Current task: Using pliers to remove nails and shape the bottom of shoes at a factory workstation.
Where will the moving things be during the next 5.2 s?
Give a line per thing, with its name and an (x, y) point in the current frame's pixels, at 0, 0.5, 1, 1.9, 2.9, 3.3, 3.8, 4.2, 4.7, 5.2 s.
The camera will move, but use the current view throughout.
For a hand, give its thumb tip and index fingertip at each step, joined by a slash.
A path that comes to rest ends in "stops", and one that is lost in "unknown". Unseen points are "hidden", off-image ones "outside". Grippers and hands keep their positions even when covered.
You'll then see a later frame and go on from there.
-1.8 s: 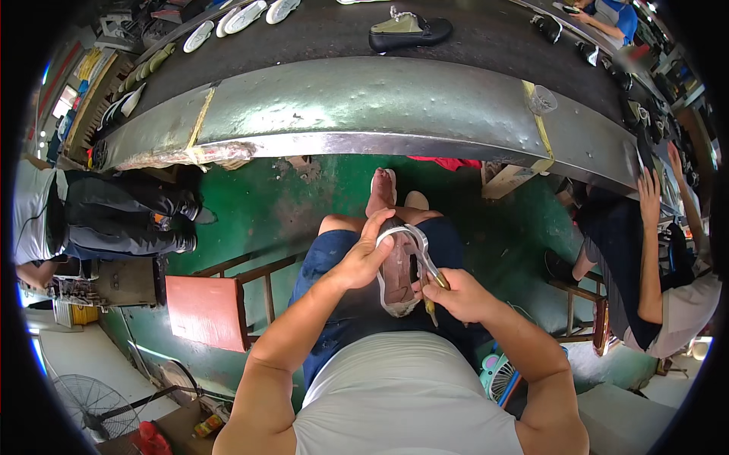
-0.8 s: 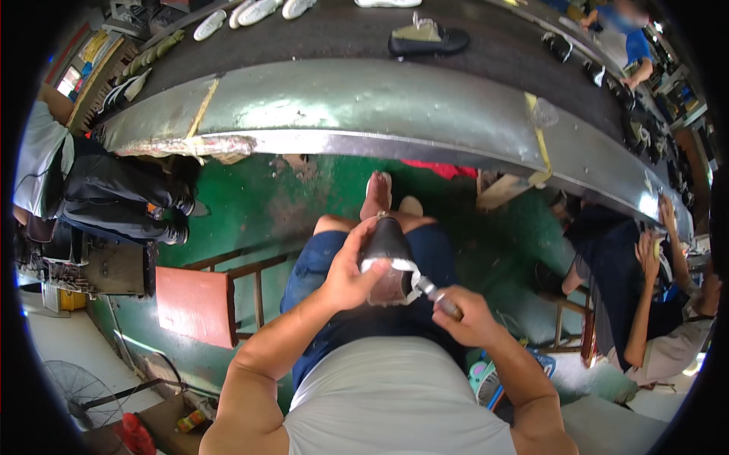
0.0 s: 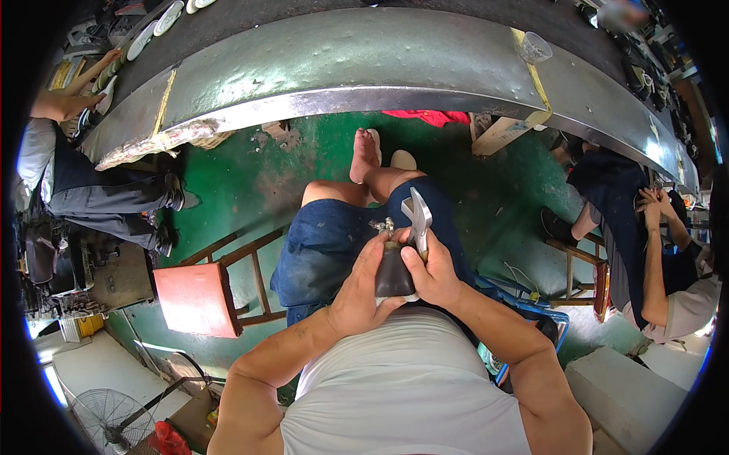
black shoe on a last: (393, 268) (396, 250) (398, 236) (401, 241) (407, 235) (410, 234) (405, 238) (402, 232) (392, 213) (398, 226)
metal lasting pliers: (419, 225) (426, 201) (432, 236) (413, 256) (441, 247) (428, 221) (409, 247) (405, 267) (461, 246) (439, 249)
left hand: (400, 301)/(384, 240) (391, 276)/(378, 228) (378, 227)/(380, 234) (364, 227)/(389, 231) (399, 247)/(406, 220) (404, 262)/(414, 225) (386, 261)/(377, 230) (386, 274)/(379, 230) (401, 223)/(377, 161) (390, 223)/(385, 201)
right hand: (404, 250)/(402, 240) (410, 227)/(407, 218) (407, 246)/(420, 235) (433, 273)/(437, 263) (451, 267)/(455, 257) (435, 235)/(443, 234) (418, 266)/(427, 262) (410, 278)/(421, 269) (453, 268)/(449, 260) (448, 272)/(447, 265)

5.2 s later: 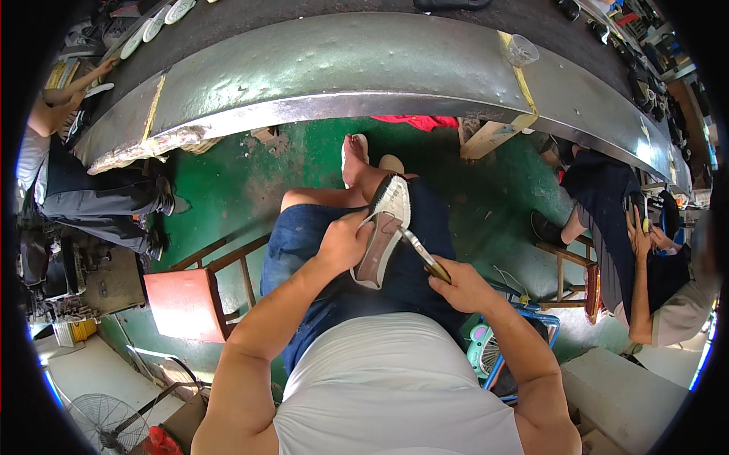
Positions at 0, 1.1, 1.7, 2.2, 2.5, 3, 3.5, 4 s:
metal lasting pliers: (424, 255) (399, 254) (420, 206) (426, 238) (402, 257) (405, 281) (419, 275) (429, 246)
left hand: (375, 228)/(370, 207) (374, 212)/(375, 202) (393, 216)/(383, 207) (393, 219)/(381, 208) (394, 219)/(380, 208) (390, 239)/(375, 206) (380, 265)/(356, 226) (374, 260)/(362, 221)
right hand: (432, 278)/(432, 270) (389, 266)/(391, 273) (424, 221)/(424, 236) (432, 259)/(441, 262) (420, 272)/(421, 249) (425, 291)/(432, 284) (433, 299)/(442, 296) (431, 267)/(433, 273)

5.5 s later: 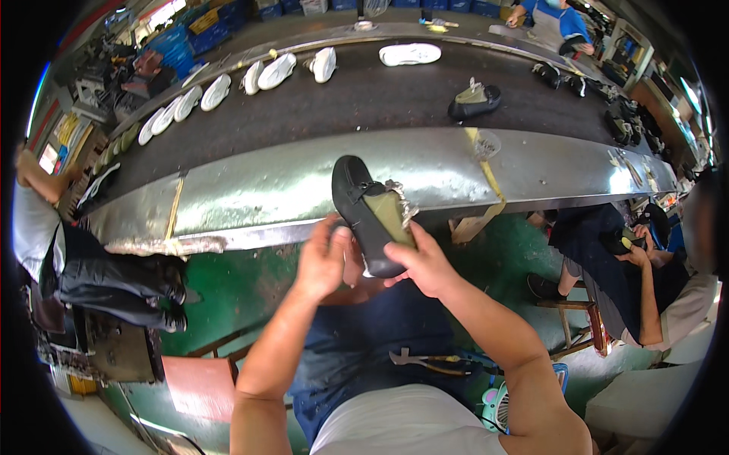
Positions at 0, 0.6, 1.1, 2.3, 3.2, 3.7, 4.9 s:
black shoe on a last: (371, 216) (437, 92) stops
left hand: (344, 231)/(333, 214) (292, 188)/(271, 178) unknown
right hand: (386, 247)/(387, 223) (418, 137)/(430, 131) (423, 130)/(443, 126) (426, 126)/(439, 132) (430, 124)/(442, 130) stops

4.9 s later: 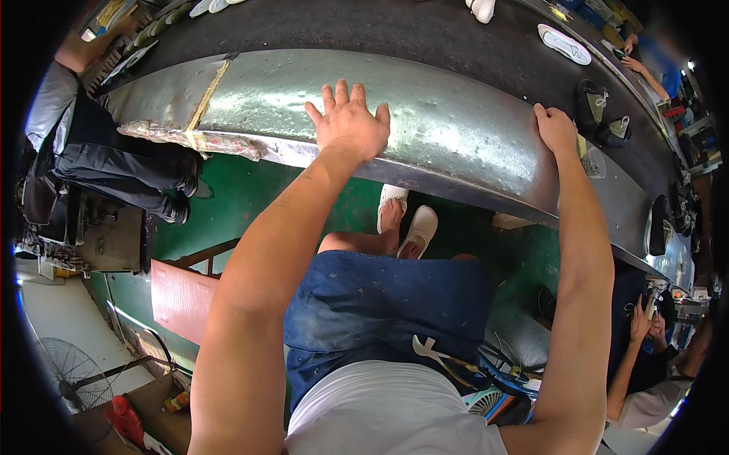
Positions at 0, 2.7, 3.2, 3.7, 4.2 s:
right hand: (538, 104)/(546, 114) (539, 106)/(544, 116) (538, 113)/(544, 123) (538, 124)/(542, 128) (545, 136)/(547, 132)

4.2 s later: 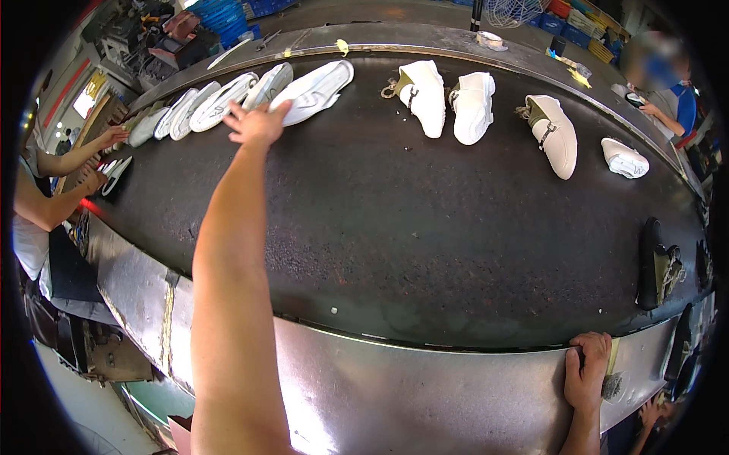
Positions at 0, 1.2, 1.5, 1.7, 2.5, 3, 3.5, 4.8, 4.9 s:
metal lasting pliers: hidden (396, 433) (397, 426) (403, 424) (439, 418) (450, 414) (437, 407) (457, 394) (458, 396)
white shoe on a last: (312, 92) (295, 407) (281, 363) (282, 390) outside outside outside outside outside
white shoe on a last: (268, 88) (241, 443) outside stops
left hand: (291, 104)/(264, 105) (280, 423)/(246, 388) (315, 351)/(289, 296) (308, 376)/(285, 327) outside outside outside outside outside
right hand: (573, 355)/(576, 346) outside outside outside outside outside outside outside outside

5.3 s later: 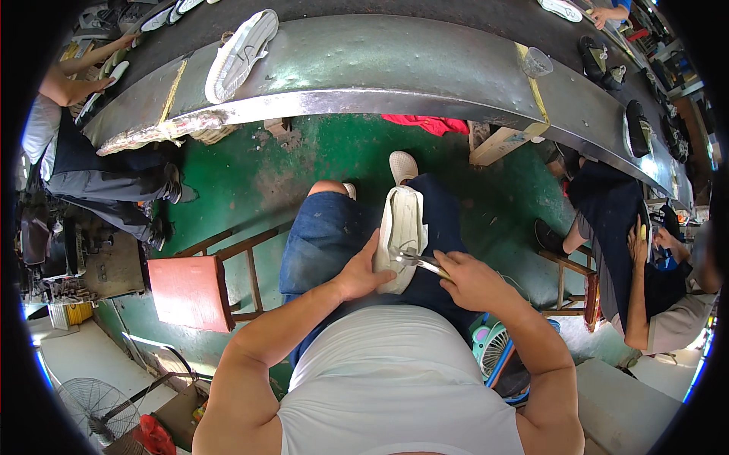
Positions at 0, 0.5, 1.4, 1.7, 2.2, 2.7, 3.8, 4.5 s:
metal lasting pliers: (424, 264) (405, 265) (419, 204) (430, 228) (461, 232) (445, 243) (429, 245) (408, 237)
white shoe on a last: (400, 240) (392, 234) (396, 230) (392, 241) (388, 204) (392, 240) (402, 237) (390, 243)
left hand: (395, 275)/(378, 230) (365, 231)/(372, 229) (395, 245)/(399, 217) (385, 262)/(369, 233) (388, 211)/(375, 166) (380, 238)/(380, 229) (390, 238)/(386, 241) (367, 221)/(391, 225)
right hand: (442, 278)/(437, 252) (418, 282)/(423, 270) (425, 226)/(434, 228) (434, 246)/(439, 251) (458, 247)/(449, 247) (445, 269)/(446, 262) (441, 269)/(440, 250) (420, 253)/(435, 252)

